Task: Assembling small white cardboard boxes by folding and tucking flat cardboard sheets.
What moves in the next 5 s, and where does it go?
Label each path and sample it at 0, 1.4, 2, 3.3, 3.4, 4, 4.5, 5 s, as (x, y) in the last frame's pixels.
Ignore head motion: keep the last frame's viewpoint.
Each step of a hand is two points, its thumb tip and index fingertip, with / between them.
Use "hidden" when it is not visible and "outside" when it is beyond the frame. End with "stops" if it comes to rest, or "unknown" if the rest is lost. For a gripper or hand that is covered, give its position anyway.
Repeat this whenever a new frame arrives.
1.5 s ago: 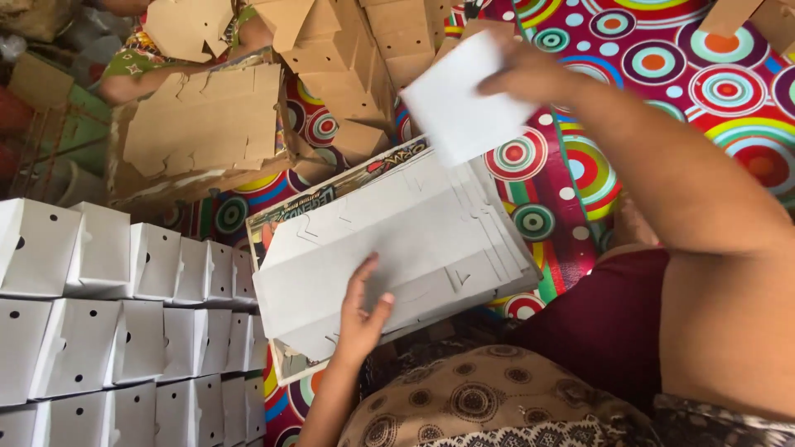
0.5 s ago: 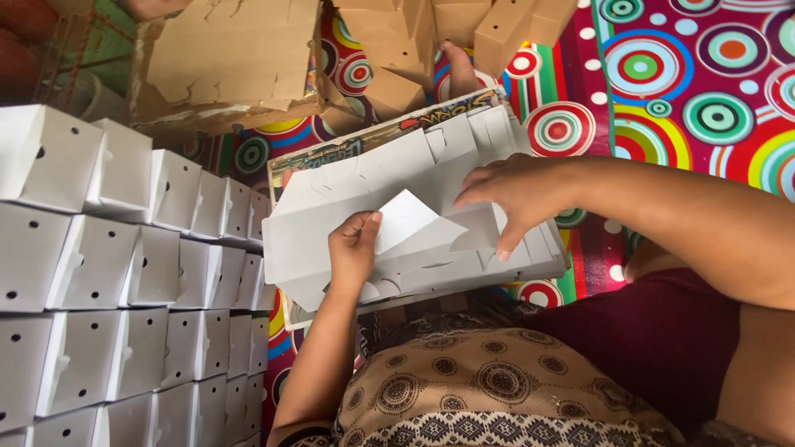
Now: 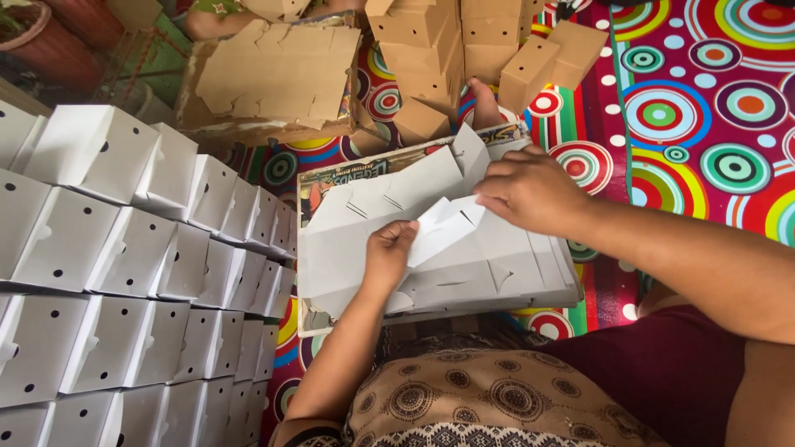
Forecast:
white cardboard sheet folded into a box: (416, 217) (367, 211) (373, 227) (470, 231) (469, 212) (452, 195) (449, 191) (430, 200)
left hand: (413, 224)/(422, 231) (347, 214)/(336, 205) (407, 229)/(384, 210) (431, 290)/(447, 265) (431, 283)/(445, 267) (441, 272)/(456, 260) (419, 254)/(432, 249) (444, 246)/(454, 245)
right hand: (479, 199)/(489, 200) (433, 226)/(417, 212) (416, 217)/(404, 208) (497, 175)/(483, 175) (482, 260)/(469, 248) (508, 224)/(503, 223) (485, 201)/(488, 200) (464, 240)/(466, 243)

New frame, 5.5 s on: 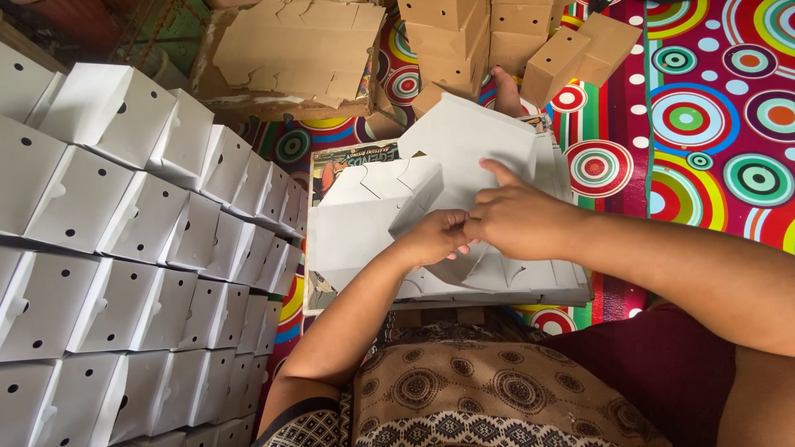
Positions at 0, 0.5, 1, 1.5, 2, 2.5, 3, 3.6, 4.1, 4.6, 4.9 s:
white cardboard sheet folded into a box: (462, 176) (465, 177) (415, 164) (401, 174) (413, 176) (404, 187) (402, 196) (404, 215) (428, 206) (457, 191) (458, 198)
left hand: (472, 236)/(477, 229) (493, 226)/(488, 225) (380, 163)/(387, 160) (391, 178)/(378, 184) (412, 182)/(400, 194) (403, 185)/(387, 195) (407, 193)/(397, 185) (440, 198)/(432, 188) (470, 229)/(455, 182) (392, 229)/(355, 201) (389, 200)/(369, 168)
right hand: (493, 229)/(485, 232) (486, 217)/(490, 219) (456, 222)/(465, 183) (451, 202)/(437, 194) (453, 195)/(440, 196) (453, 211)/(442, 214) (459, 208)/(447, 216) (444, 205)/(427, 200) (479, 174)/(489, 181) (527, 166)/(562, 162) (521, 155)/(534, 154)

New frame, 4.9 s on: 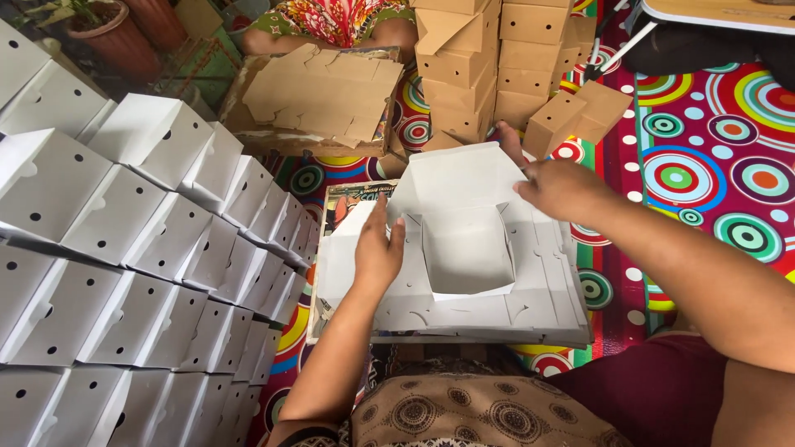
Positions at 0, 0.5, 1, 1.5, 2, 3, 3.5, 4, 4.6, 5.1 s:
white cardboard sheet folded into a box: (465, 226) (458, 234) (462, 240) (460, 239) (461, 238) (457, 242) (464, 240) stops
left hand: (399, 225)/(381, 195) (419, 243)/(412, 224) (417, 252)/(418, 235) (417, 253)/(419, 238) (423, 261)/(420, 245) (414, 254)/(417, 262) (418, 255)/(418, 255) (422, 259)/(421, 255) (420, 262)/(408, 218) (442, 279)/(445, 249)
right hand: (524, 189)/(535, 188) (503, 215)/(506, 225) (501, 235)/(506, 248) (495, 227)/(506, 240) (488, 233)/(508, 234) (479, 230)/(495, 231) (499, 215)/(509, 215) (492, 231)/(496, 223) (500, 259)/(498, 198) (488, 269)/(479, 224)

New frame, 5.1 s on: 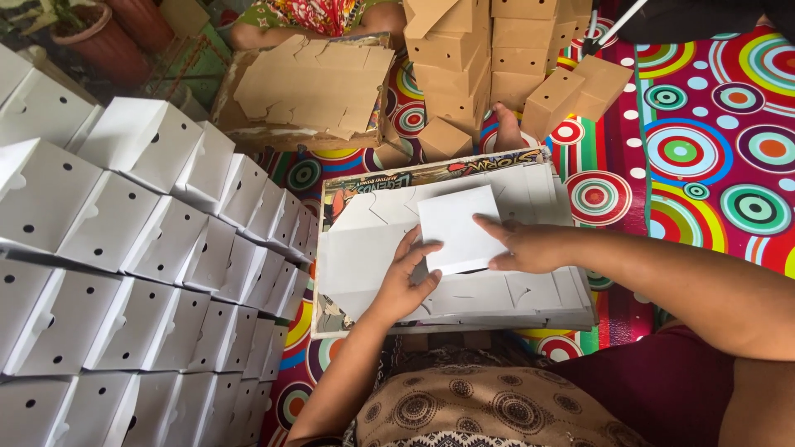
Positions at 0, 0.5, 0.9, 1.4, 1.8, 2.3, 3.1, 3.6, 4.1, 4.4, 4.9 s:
white cardboard sheet folded into a box: (462, 231) (465, 217) (683, 160) hidden hidden hidden hidden hidden hidden hidden hidden
flat white die-cut cardboard sheet: (439, 255) (439, 255) (439, 255) (439, 255) (438, 241) (429, 242) (433, 237) (421, 253) stops
left hand: (439, 272)/(441, 242) (431, 268)/(426, 229) (471, 314)/(477, 274) (482, 298)/(487, 283) (474, 283)/(477, 280) (454, 260)/(455, 262) (446, 275)/(451, 260) (292, 334)/(288, 327) (328, 393)/(304, 382) stops
right hand: (485, 261)/(475, 216) (475, 213)/(478, 173) (720, 144)/(732, 126) (752, 153)/(761, 135) (569, 220)/(554, 199) (546, 260)/(529, 237) (486, 281)/(483, 268) (477, 258)/(490, 250) (480, 256)/(494, 250) (483, 250)/(499, 248) (483, 237)/(508, 234)

